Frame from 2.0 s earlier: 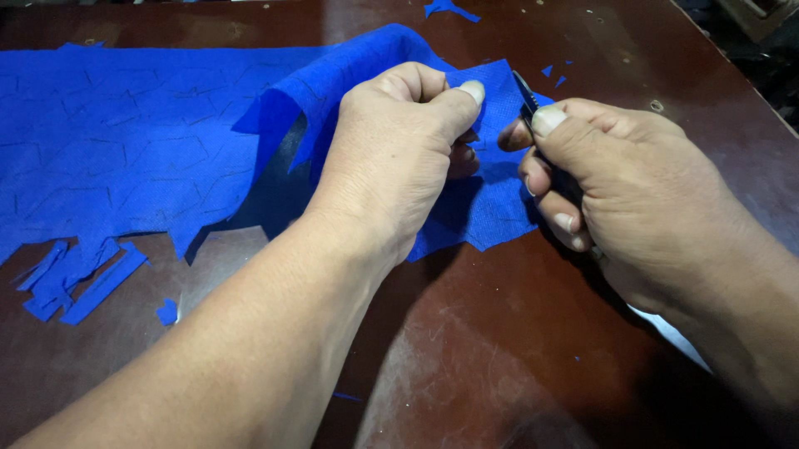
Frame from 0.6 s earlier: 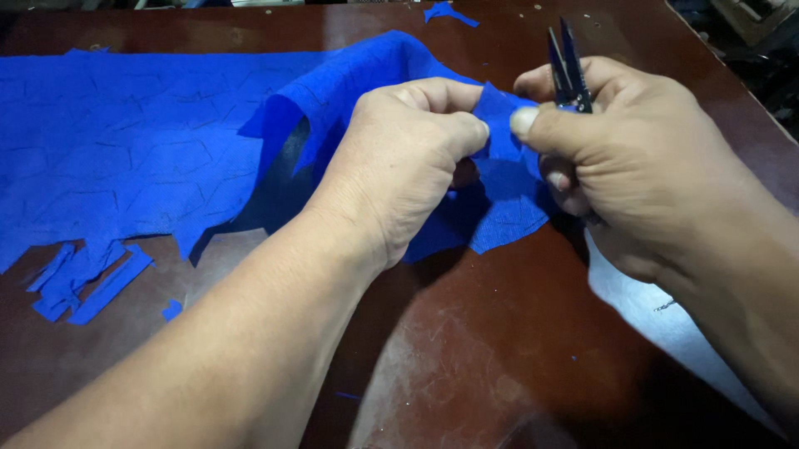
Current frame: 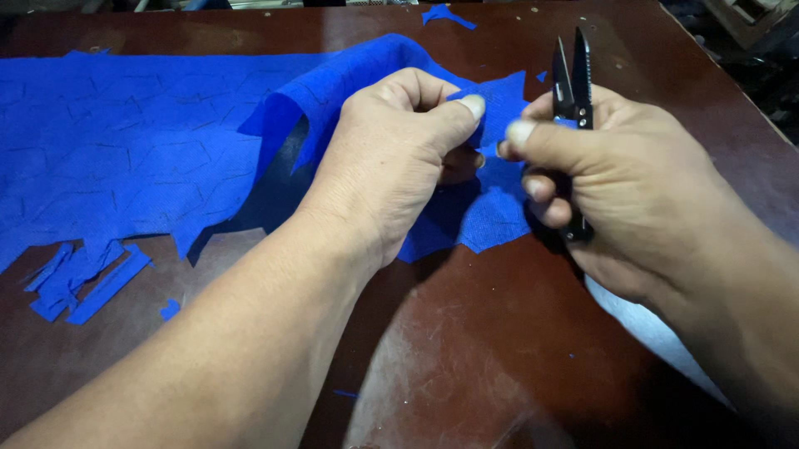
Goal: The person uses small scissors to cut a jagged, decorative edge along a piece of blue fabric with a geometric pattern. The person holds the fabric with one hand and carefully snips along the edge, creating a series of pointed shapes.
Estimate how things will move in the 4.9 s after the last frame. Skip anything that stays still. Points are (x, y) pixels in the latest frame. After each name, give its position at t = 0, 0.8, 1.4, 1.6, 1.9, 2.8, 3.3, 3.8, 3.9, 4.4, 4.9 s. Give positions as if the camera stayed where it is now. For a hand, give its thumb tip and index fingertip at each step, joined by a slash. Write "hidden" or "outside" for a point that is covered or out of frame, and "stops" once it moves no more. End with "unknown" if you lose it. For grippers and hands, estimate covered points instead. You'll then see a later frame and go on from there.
small black scissors: (574, 131) (554, 154) (578, 112) (575, 120) (577, 158) (551, 164) (551, 164) (554, 163) (553, 165) stops
left hand: (482, 102)/(464, 119) (481, 110)/(470, 120) (499, 103)/(485, 117) (501, 105)/(473, 127) (479, 95)/(457, 124) (483, 105)/(465, 129) stops
right hand: (516, 129)/(531, 115) (552, 113)/(520, 147) (519, 121)/(544, 95) (512, 122)/(545, 102) (572, 118)/(532, 141) (541, 135)/(509, 162) (542, 135)/(507, 162) (544, 134)/(511, 161) (544, 135)/(510, 162) (544, 141)/(510, 168) (543, 142)/(508, 171)

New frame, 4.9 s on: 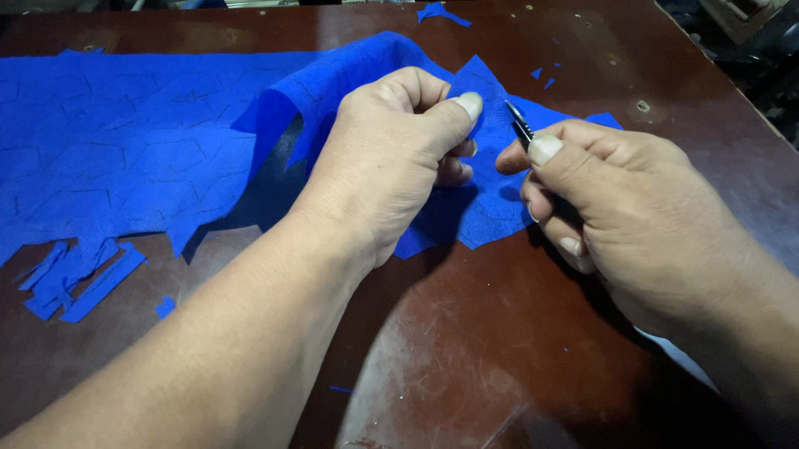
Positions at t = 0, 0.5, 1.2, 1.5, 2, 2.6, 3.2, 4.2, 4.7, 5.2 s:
left hand: (478, 97)/(455, 125) (483, 115)/(464, 116) (482, 125)/(467, 127) (479, 125)/(465, 125) (473, 109)/(460, 115) (473, 105)/(467, 108) (468, 104)/(459, 108) (468, 105)/(464, 103) (466, 112)/(461, 103) (481, 107)/(463, 123)
right hand: (534, 136)/(500, 166) (530, 139)/(500, 167) (528, 142)/(498, 173) (527, 142)/(498, 173) (526, 141)/(494, 175) (525, 144)/(495, 178) (523, 146)/(494, 178) (523, 149)/(494, 180) (525, 141)/(491, 173) (527, 141)/(491, 175)

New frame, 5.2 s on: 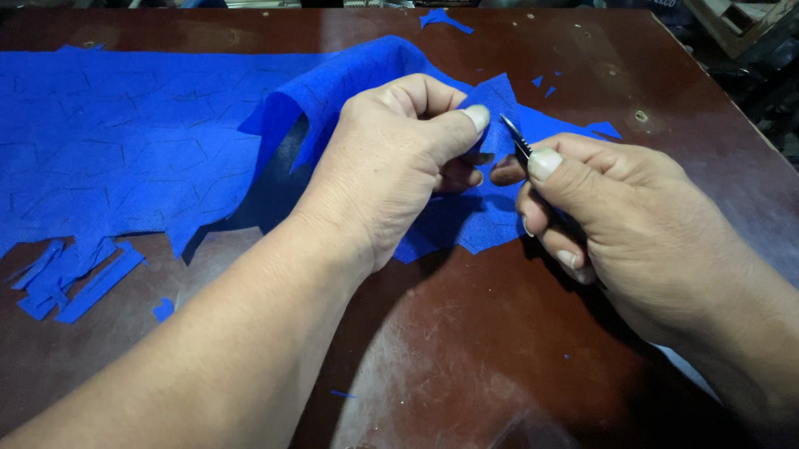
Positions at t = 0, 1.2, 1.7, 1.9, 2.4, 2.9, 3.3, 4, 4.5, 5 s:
small black scissors: (538, 178) (540, 176) (542, 174) (541, 175) (537, 171) (539, 169) (546, 172) (544, 176) (558, 176) (543, 181)
left hand: (487, 112)/(469, 128) (488, 110)/(473, 111) (484, 114)/(468, 110) (486, 105)/(466, 108) (490, 103)/(471, 118) (491, 102)/(469, 126) (484, 102)/(474, 125) (471, 93)/(463, 117) (468, 94)/(450, 107) (483, 109)/(463, 129)
right hand: (532, 147)/(495, 181) (533, 143)/(519, 206) (540, 141)/(509, 178) (534, 142)/(523, 191) (530, 137)/(522, 198) (535, 131)/(522, 197) (538, 136)/(531, 185) (540, 136)/(501, 155) (552, 134)/(510, 151) (536, 136)/(523, 189)

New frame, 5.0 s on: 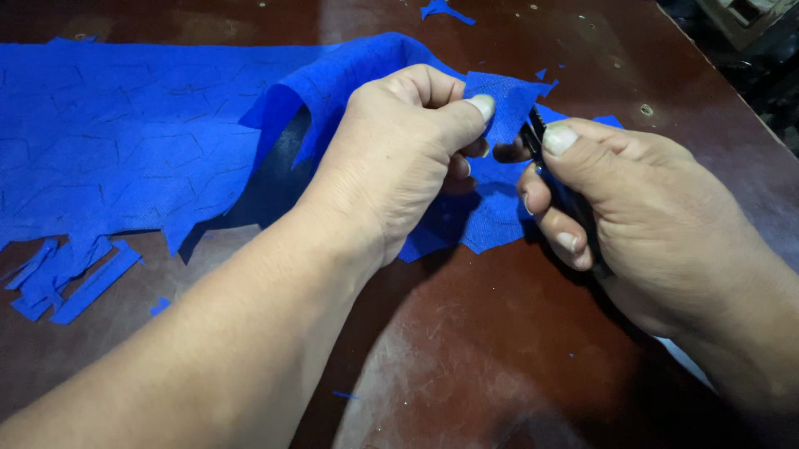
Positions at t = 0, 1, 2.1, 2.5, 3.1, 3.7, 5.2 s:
small black scissors: (551, 177) (560, 201) (587, 164) (584, 107) (595, 108) (576, 195) (545, 177)
left hand: (489, 102)/(469, 123) (505, 112)/(480, 130) (487, 133)/(490, 114) (503, 129)/(496, 109) (500, 112)/(483, 111) (492, 96)/(483, 96) (495, 115)/(482, 117)
right hand: (544, 131)/(530, 185) (540, 131)/(533, 191) (585, 92)/(540, 128) (525, 127)/(531, 96) (535, 102)/(547, 74) (578, 149)/(527, 169) (541, 133)/(526, 180)

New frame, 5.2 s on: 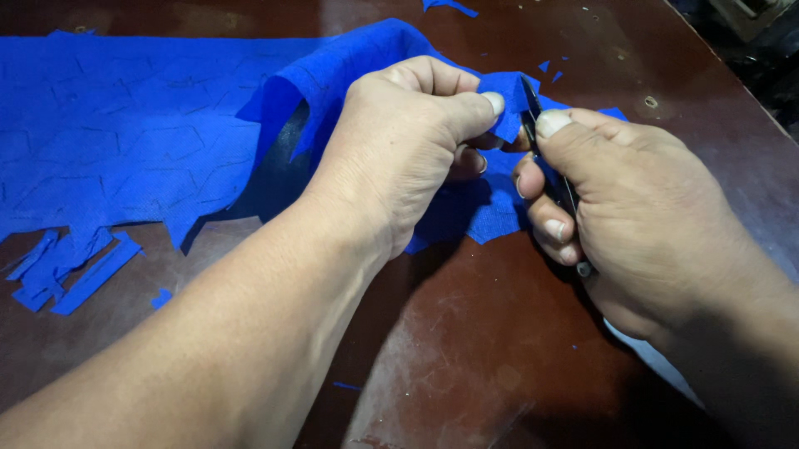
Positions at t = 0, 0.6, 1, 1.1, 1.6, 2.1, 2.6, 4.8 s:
blue patterned fabric sheet: (230, 136) (230, 136) (230, 133) (230, 133) (231, 133) (231, 134) (226, 129) (175, 134)
small black scissors: (547, 166) (546, 167) (545, 165) (546, 167) (551, 166) (553, 167) (590, 133) hidden
left hand: (497, 103)/(483, 106) (494, 86)/(474, 103) (496, 85)/(478, 106) (496, 86)/(479, 107) (502, 94)/(491, 111) (504, 97)/(491, 113) (491, 83)/(486, 50) outside
right hand: (543, 121)/(528, 169) (543, 130)/(531, 175) (544, 120)/(531, 174) (543, 122)/(532, 166) (545, 116)/(537, 158) (544, 130)/(544, 152) (604, 55)/(560, 93) (693, 121)/(700, 93)

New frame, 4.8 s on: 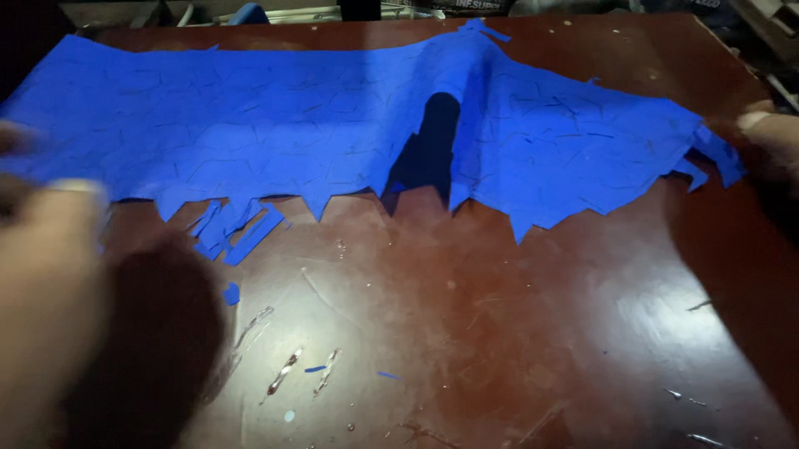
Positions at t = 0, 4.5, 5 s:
blue patterned fabric sheet: (350, 125) (382, 136) (353, 108)
left hand: (97, 222)/(132, 199) (660, 198)/(648, 215) (627, 80)/(631, 124)
right hand: (721, 124)/(726, 101) (761, 150)/(763, 132) (755, 91)/(697, 89)

